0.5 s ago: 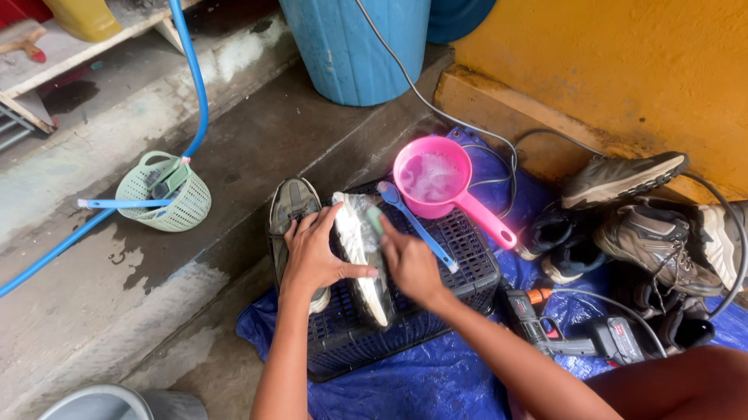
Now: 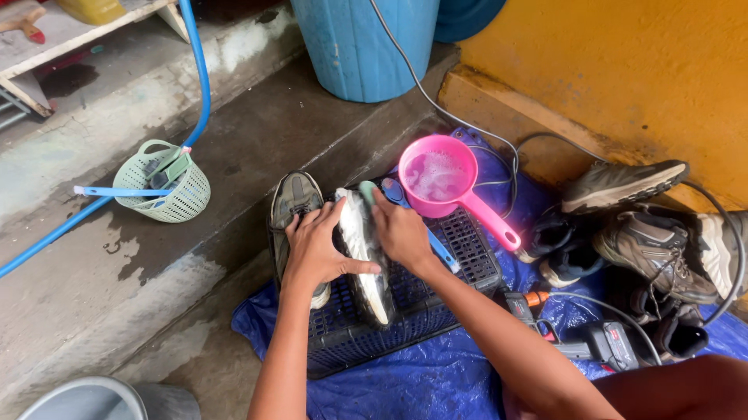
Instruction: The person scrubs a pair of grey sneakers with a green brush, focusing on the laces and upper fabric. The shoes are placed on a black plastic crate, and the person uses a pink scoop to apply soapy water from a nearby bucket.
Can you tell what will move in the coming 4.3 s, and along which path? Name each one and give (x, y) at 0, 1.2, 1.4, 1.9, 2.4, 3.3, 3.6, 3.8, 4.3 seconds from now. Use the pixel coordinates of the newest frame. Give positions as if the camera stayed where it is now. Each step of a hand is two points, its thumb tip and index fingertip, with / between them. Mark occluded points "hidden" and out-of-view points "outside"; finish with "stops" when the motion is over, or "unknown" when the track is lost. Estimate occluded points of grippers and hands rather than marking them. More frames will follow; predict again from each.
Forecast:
green scrub brush: (369, 194) (348, 180) (349, 194) (349, 202) (348, 194) (376, 186) (374, 195) (373, 188) (369, 197)
right hand: (374, 210)/(369, 192) (352, 188)/(355, 186) (357, 211)/(358, 203) (360, 226)/(360, 204) (361, 211)/(356, 197) (378, 196)/(379, 186) (379, 210)/(377, 197) (372, 204)/(370, 193) (371, 213)/(373, 202)

